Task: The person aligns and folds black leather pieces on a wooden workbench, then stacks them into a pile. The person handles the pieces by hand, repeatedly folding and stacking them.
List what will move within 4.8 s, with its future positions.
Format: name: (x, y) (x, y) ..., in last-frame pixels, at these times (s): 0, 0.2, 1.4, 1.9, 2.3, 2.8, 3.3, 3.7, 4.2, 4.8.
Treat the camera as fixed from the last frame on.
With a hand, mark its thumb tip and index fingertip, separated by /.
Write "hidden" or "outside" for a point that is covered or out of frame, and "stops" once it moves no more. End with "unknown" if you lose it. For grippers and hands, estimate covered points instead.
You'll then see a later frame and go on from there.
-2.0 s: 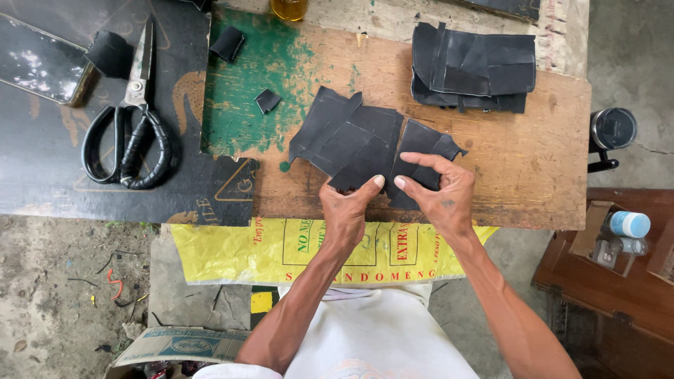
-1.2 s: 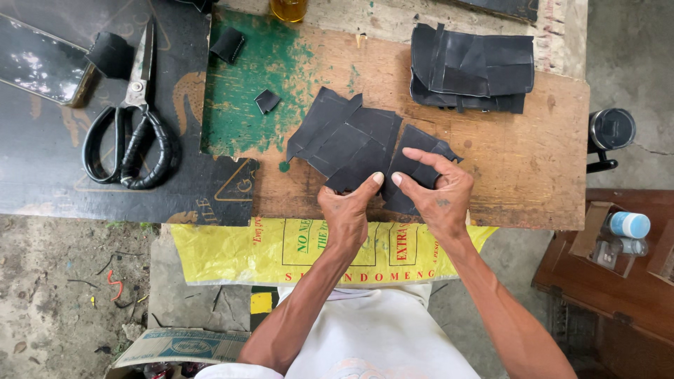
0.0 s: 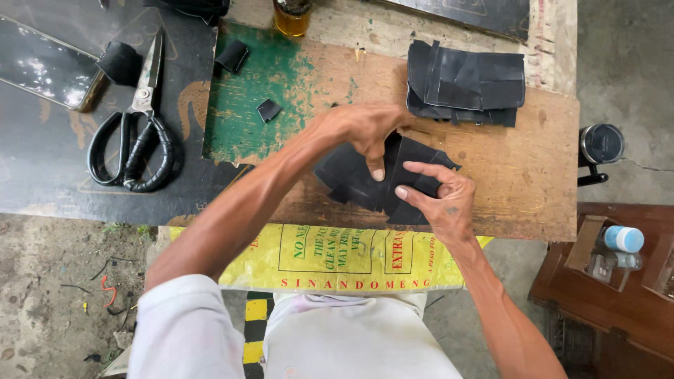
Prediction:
large black leather patchwork piece: (353, 172) (343, 174) (335, 183) (336, 187) stops
small black leather patchwork piece: (419, 180) (420, 181) (413, 186) (415, 187) (413, 193) (410, 195) (410, 196) (409, 199) (406, 202) (407, 207)
left hand: (374, 176)/(414, 134) (368, 179)/(388, 158) (371, 183)/(397, 168) (379, 187)/(399, 167) (379, 188)/(407, 165) (375, 181)/(405, 158) (375, 182)/(405, 157) (381, 186)/(400, 159) (381, 187)/(407, 161) (373, 181)/(404, 156)
right hand: (398, 191)/(405, 167) (399, 191)/(407, 167) (395, 192)/(399, 171) (395, 194)/(397, 175) (404, 184)/(408, 168) (401, 188)/(408, 171) (399, 187)/(407, 171) (401, 191)/(405, 177) (398, 176)/(402, 172) (400, 180)/(401, 174)

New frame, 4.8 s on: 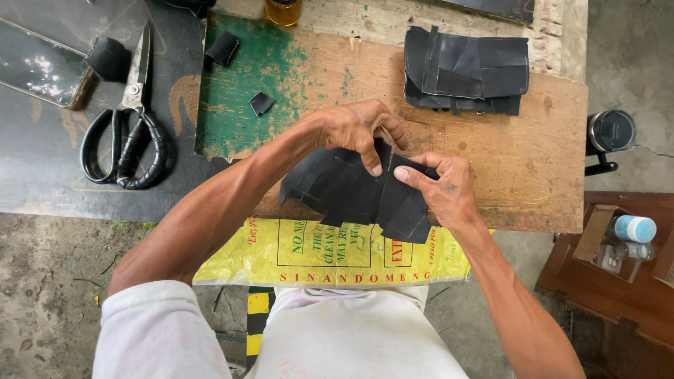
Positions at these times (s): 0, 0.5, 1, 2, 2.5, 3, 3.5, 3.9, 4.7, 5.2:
large black leather patchwork piece: (334, 183) (335, 184) (334, 180) (336, 175) (338, 179) (341, 180) (342, 177) (340, 177) (340, 173) (413, 113)
small black leather patchwork piece: (405, 200) (406, 200) (405, 195) (404, 195) (408, 195) (412, 192) (413, 191) (414, 185) (414, 177) (316, 116)
left hand: (371, 174)/(403, 147) (372, 174)/(399, 148) (371, 168)/(397, 139) (374, 155)/(397, 122) (380, 158)/(399, 127) (375, 148)/(399, 126) (371, 145)/(393, 117) (370, 148)/(390, 122) (367, 139)/(382, 119) (351, 150)/(349, 146)
right hand: (398, 173)/(399, 167) (398, 171)/(398, 165) (397, 170)/(398, 167) (401, 164)/(399, 161) (406, 159)/(404, 154) (413, 158)/(403, 158) (414, 159)/(403, 158) (424, 151)/(410, 147) (435, 152)/(427, 149) (508, 144)/(504, 133)

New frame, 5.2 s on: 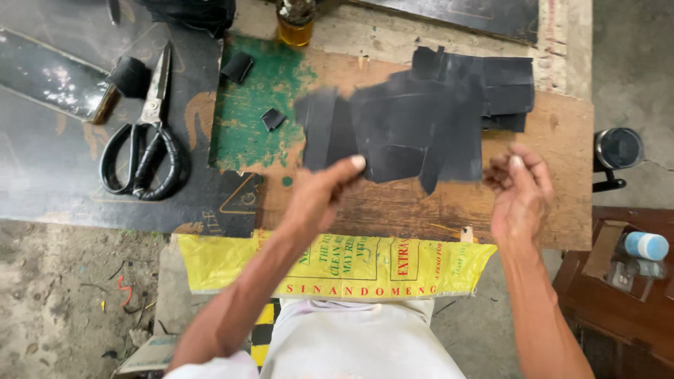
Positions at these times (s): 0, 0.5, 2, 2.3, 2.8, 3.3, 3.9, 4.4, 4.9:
large black leather patchwork piece: (419, 128) (418, 191) (448, 156) (439, 153) (435, 154) (436, 154) (444, 158) (448, 162) (438, 161)
small black leather patchwork piece: (324, 131) (345, 185) (353, 159) (356, 154) (350, 157) (348, 162) stops
left hand: (358, 163)/(357, 159) (368, 226)/(363, 206) (367, 185)/(376, 178) (373, 187)/(374, 176) (381, 190)/(381, 185) (381, 186)/(380, 184) (379, 189)/(373, 185) (378, 193)/(374, 186) (378, 198)/(371, 186)
right hand: (514, 160)/(510, 148) (415, 242)/(391, 233) (427, 190)/(430, 169) (411, 192)/(412, 185) (405, 192)/(406, 185) (402, 192)/(404, 180) (399, 199)/(407, 186) (400, 198)/(402, 196) (399, 196)/(405, 188)

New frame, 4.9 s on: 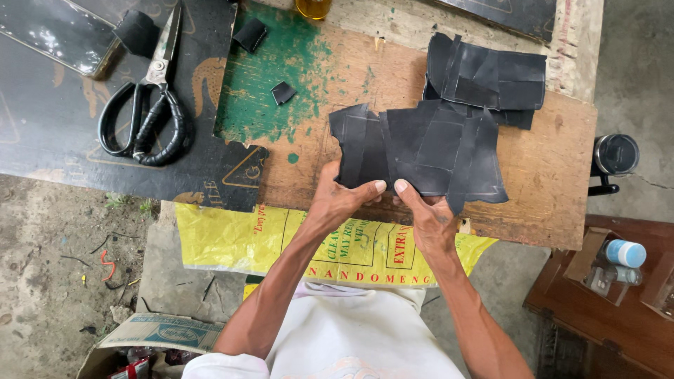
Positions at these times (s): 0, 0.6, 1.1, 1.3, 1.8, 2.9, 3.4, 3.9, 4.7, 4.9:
large black leather patchwork piece: (444, 152) (438, 151) (436, 155) (436, 154) (444, 153) (414, 158) (412, 160) (404, 168) stops
small black leather patchwork piece: (360, 145) (357, 145) (355, 147) (355, 146) (356, 143) (354, 134) (351, 136) (351, 136) (347, 147) (341, 143)
left hand: (381, 184)/(374, 173) (379, 183)/(377, 173) (380, 184)/(376, 177) (381, 185)/(377, 177) (386, 182)/(380, 187) (350, 166)/(343, 141) (323, 144)/(327, 136) (321, 122)/(324, 119) (361, 134)/(350, 144) (364, 138)/(354, 145)
right hand: (403, 184)/(409, 177) (405, 187)/(407, 177) (399, 189)/(401, 187) (399, 191)/(403, 187) (393, 189)/(391, 188) (374, 170)/(376, 147) (371, 171)/(370, 140) (383, 169)/(390, 144) (372, 165)/(376, 151) (373, 163)/(377, 148)

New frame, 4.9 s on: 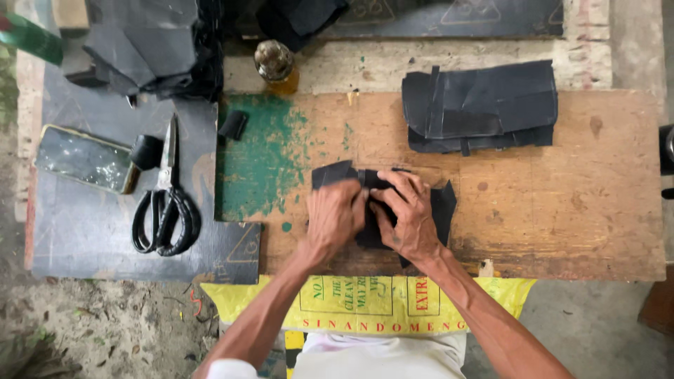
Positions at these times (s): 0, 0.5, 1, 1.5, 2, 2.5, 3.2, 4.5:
left hand: (366, 181)/(357, 190) (345, 192)/(339, 197) (338, 216)/(323, 222) (340, 195)/(328, 203) (339, 208)/(330, 214) (300, 244)/(292, 247) (418, 213)/(414, 213) (412, 191)/(413, 189)
right hand: (377, 207)/(377, 193) (377, 206)/(380, 194) (355, 207)/(355, 192) (357, 210)/(357, 196) (355, 207)/(355, 193) (349, 257)/(339, 241) (435, 232)/(435, 225) (421, 235)/(423, 209)

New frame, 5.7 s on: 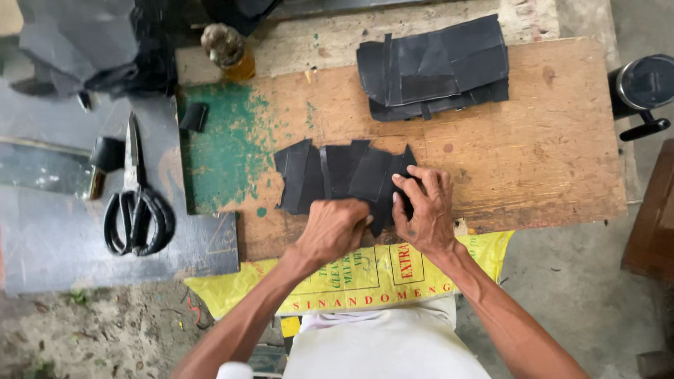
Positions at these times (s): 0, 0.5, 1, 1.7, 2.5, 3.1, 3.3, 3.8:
left hand: (371, 214)/(361, 218) (329, 213)/(321, 220) (348, 198)/(340, 204) (353, 180)/(345, 186) (351, 178)/(352, 181) (334, 171)/(326, 182) (330, 163)/(323, 176) (327, 165)/(319, 179)
right hand: (398, 196)/(397, 177) (402, 186)/(398, 172) (371, 189)/(369, 179) (373, 189)/(373, 171) (370, 192)/(374, 176) (347, 189)/(341, 172) stops

